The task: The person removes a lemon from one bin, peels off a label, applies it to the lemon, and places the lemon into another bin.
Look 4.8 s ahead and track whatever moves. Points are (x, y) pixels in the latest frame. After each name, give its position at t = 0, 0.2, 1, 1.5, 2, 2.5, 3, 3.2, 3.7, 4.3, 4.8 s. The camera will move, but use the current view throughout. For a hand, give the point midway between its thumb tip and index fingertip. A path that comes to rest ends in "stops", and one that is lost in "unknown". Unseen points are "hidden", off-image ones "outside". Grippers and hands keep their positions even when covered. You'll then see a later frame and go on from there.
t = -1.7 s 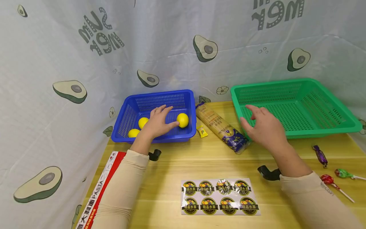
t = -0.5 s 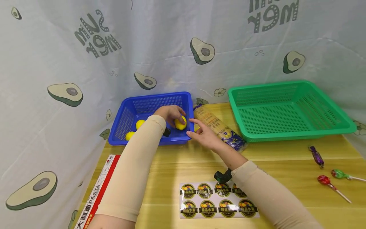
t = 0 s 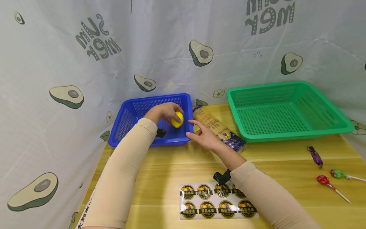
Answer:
yellow lemon: (177, 119) (173, 114) (185, 176) (211, 161) (213, 156) stops
white sheet of round stickers: (218, 200) (218, 200) (218, 200) (218, 200) (219, 200) (201, 196) stops
round black and gold sticker: (239, 191) (239, 191) (239, 191) (239, 191) (240, 190) (222, 186) (221, 184) (221, 184) (221, 183) (218, 178) (216, 172)
round black and gold sticker: (222, 190) (222, 190) (222, 190) (222, 190) (222, 190) (207, 187) stops
left hand: (189, 118) (185, 112) (195, 174) (221, 159) (223, 155) (222, 189) (221, 189) (221, 188) (221, 189) (221, 185) (218, 174)
right hand: (194, 127) (194, 127) (197, 126) (224, 131) (245, 189) (228, 187) (229, 184) (230, 183) (229, 183) (228, 176) (228, 174)

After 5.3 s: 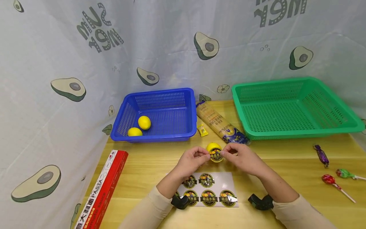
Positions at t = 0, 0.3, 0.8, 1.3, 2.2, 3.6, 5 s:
round black and gold sticker: (216, 155) (214, 148) (214, 147) (213, 149) (217, 146) hidden (217, 150)
left hand: (217, 158) (216, 149) (215, 149) (215, 150) (220, 144) (224, 155) (219, 149)
right hand: (229, 157) (227, 147) (227, 149) (226, 150) (227, 138) (221, 145) (222, 142)

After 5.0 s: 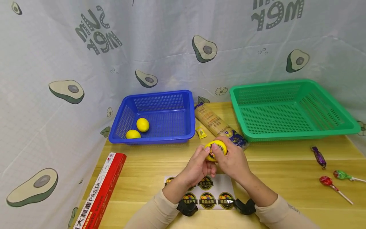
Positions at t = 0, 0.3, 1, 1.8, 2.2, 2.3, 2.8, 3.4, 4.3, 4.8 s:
yellow lemon: (216, 151) (214, 150) (211, 149) (211, 150) (212, 151) (212, 150) (233, 129) (262, 116) (256, 124) (264, 127)
round black and gold sticker: (216, 152) (215, 151) (212, 148) (211, 150) (212, 151) (213, 150) (236, 129) (265, 117) (264, 122) (263, 125)
left hand: (217, 151) (218, 151) (221, 149) (221, 150) (222, 150) (222, 150) (244, 128) (271, 116) (275, 122) (252, 145)
right hand: (220, 144) (225, 141) (227, 139) (284, 138) (295, 134) (295, 134) (294, 133) (294, 133) (295, 134) (291, 133)

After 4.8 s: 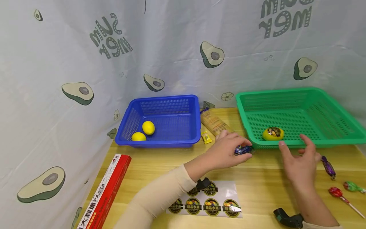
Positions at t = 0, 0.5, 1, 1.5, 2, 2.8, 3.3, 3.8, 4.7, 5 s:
yellow lemon: (149, 128) (149, 128) (149, 128) (149, 128) (149, 128) (152, 123) (154, 117) (162, 152) (210, 164) (211, 166)
left hand: (259, 151) (192, 134) (156, 118) (158, 121) (160, 126) (163, 123) (164, 118) (172, 154) (222, 165) (222, 166)
right hand: (299, 139) (231, 144) (201, 132) (201, 134) (200, 134) (200, 134) (200, 134) (201, 134) (235, 165) (227, 177)

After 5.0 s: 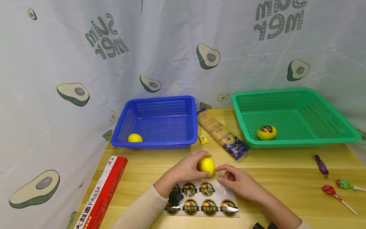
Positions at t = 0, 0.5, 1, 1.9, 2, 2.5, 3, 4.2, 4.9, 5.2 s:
yellow lemon: (206, 167) (213, 162) stops
round black and gold sticker: (207, 189) (207, 189) (207, 191) (207, 192) (208, 192) (208, 181) (209, 175) (210, 156) stops
left hand: (218, 167) (210, 194) (212, 196) (212, 197) (212, 197) (211, 182) (210, 179) (212, 160) stops
right hand: (223, 177) (218, 187) (217, 191) (220, 191) (221, 191) (221, 181) (222, 178) (223, 154) stops

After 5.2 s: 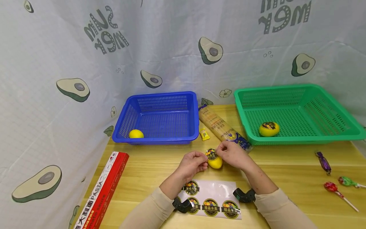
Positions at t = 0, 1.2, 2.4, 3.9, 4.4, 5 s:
yellow lemon: (215, 160) (215, 152) (206, 149) (203, 150) (212, 152) (210, 152)
round black and gold sticker: (212, 154) (216, 152) (206, 151) (203, 152) (209, 153) (209, 153)
left hand: (214, 159) (218, 152) (208, 145) (209, 147) (212, 153) (212, 148)
right hand: (224, 153) (217, 146) (212, 144) (216, 141) (217, 148) (224, 144)

